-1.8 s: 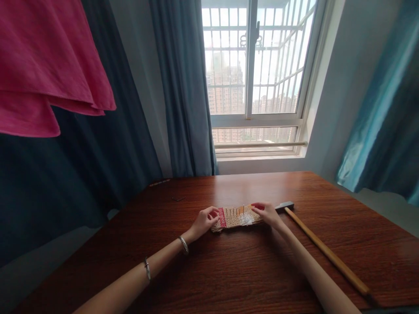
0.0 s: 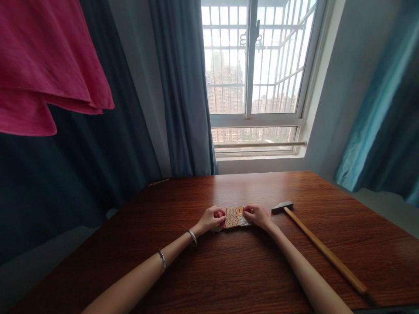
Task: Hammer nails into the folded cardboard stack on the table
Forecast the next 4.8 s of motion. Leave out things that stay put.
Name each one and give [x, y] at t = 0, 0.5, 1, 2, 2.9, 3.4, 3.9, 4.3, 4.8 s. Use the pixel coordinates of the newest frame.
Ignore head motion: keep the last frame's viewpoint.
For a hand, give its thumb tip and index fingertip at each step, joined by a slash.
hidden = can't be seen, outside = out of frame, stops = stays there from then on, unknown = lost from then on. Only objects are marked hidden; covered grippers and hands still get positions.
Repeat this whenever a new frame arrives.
wooden-handled hammer: [313, 237] [313, 237] [312, 236] [300, 228] [270, 232] [306, 229] [316, 230] [316, 231] [316, 234]
left hand: [225, 218]/[224, 215] [225, 217]/[225, 213] [229, 217]/[228, 209] [230, 214]/[229, 210] [227, 214]/[227, 211] [190, 202]/[193, 200] [166, 200]/[168, 199] [181, 198]/[182, 200] [191, 189]/[191, 191]
right hand: [245, 212]/[244, 214] [278, 207]/[276, 202] [303, 230]/[302, 220] [288, 213]/[288, 220] [259, 217]/[261, 228] [300, 223]/[299, 220] [312, 228]/[311, 224] [312, 229]/[311, 226] [306, 221]/[305, 215]

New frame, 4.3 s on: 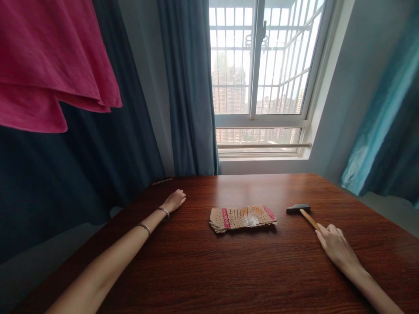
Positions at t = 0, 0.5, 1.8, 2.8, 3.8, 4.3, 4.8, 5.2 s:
wooden-handled hammer: [323, 235] [324, 238] [330, 242] stops
small metal nail: hidden hidden [254, 203] [249, 211] stops
left hand: [185, 198]/[185, 199] [195, 189]/[195, 191] [239, 200]/[241, 193] [237, 207]/[240, 208] [248, 209]/[249, 208] stops
right hand: [319, 233]/[318, 230] [313, 225]/[312, 219] [255, 207]/[253, 207] [252, 211]/[250, 212] [251, 211]/[250, 212] [252, 211]/[250, 214] [252, 213]/[250, 212] [289, 208]/[288, 203]

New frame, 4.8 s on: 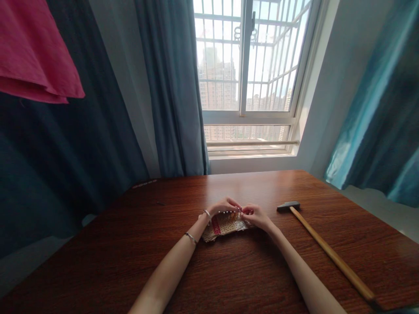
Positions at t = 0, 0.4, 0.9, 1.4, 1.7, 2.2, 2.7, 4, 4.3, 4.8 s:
wooden-handled hammer: [319, 240] [319, 240] [313, 234] [294, 225] [284, 226] [282, 228] [283, 229] stops
right hand: [242, 215]/[241, 214] [280, 207]/[279, 202] [306, 226]/[307, 227] [273, 204]/[268, 201] [260, 206]/[255, 198] [257, 207]/[251, 199] stops

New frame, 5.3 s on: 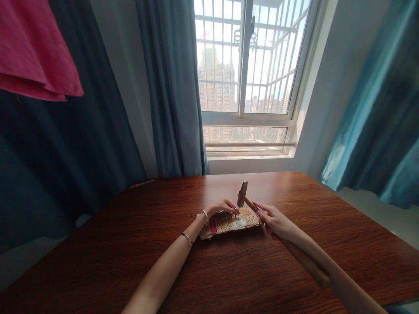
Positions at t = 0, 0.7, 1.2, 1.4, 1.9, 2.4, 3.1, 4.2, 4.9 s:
wooden-handled hammer: [278, 233] [278, 238] [279, 241] [279, 244] [278, 244] [281, 239] [280, 240] stops
right hand: [256, 211]/[250, 201] [257, 214]/[251, 204] [259, 216]/[254, 205] [260, 217]/[255, 205] [261, 218]/[256, 207] [259, 215]/[252, 205] stops

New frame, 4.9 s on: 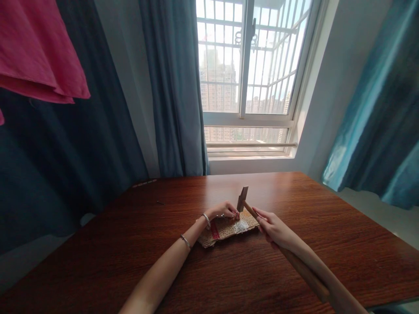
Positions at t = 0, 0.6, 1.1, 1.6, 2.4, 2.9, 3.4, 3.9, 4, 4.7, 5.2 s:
wooden-handled hammer: [278, 241] [281, 238] [305, 245] [309, 244] [310, 246] [311, 248] [312, 252] stops
left hand: [236, 219]/[239, 219] [237, 219]/[239, 219] [224, 198]/[224, 200] [210, 224]/[210, 225] [219, 227]/[217, 229] [218, 227]/[217, 230] [219, 234]/[217, 235] [217, 239]/[216, 236] [217, 236]/[216, 234] [222, 225]/[220, 216] [226, 222]/[225, 221]
right hand: [257, 216]/[251, 205] [265, 215]/[262, 206] [290, 225]/[288, 218] [300, 234]/[298, 229] [300, 237]/[300, 240] [300, 234]/[301, 231] [234, 238]/[230, 238] [224, 234]/[223, 234] [225, 233]/[223, 234] [250, 217]/[251, 217] [248, 217]/[248, 215]

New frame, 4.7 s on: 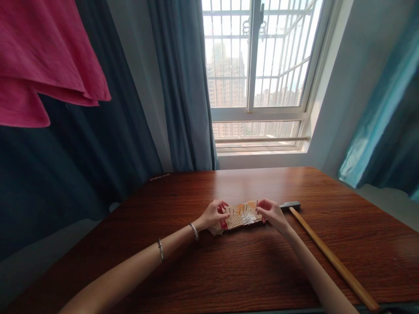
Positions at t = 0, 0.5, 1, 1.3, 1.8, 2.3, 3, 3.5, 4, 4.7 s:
left hand: [230, 216]/[228, 207] [234, 213]/[233, 212] [235, 212]/[233, 213] [235, 212]/[234, 213] [235, 213]/[233, 213] [222, 230]/[219, 197] [224, 232]/[226, 198] [224, 231]/[227, 198] [221, 210]/[224, 195] [228, 193]/[228, 194]
right hand: [257, 208]/[258, 209] [255, 208]/[255, 207] [255, 209]/[254, 207] [254, 210]/[253, 209] [255, 208]/[254, 209] [270, 202]/[272, 204] [269, 207]/[269, 209] [268, 211]/[269, 212] [241, 202]/[240, 203] [237, 208]/[235, 207]

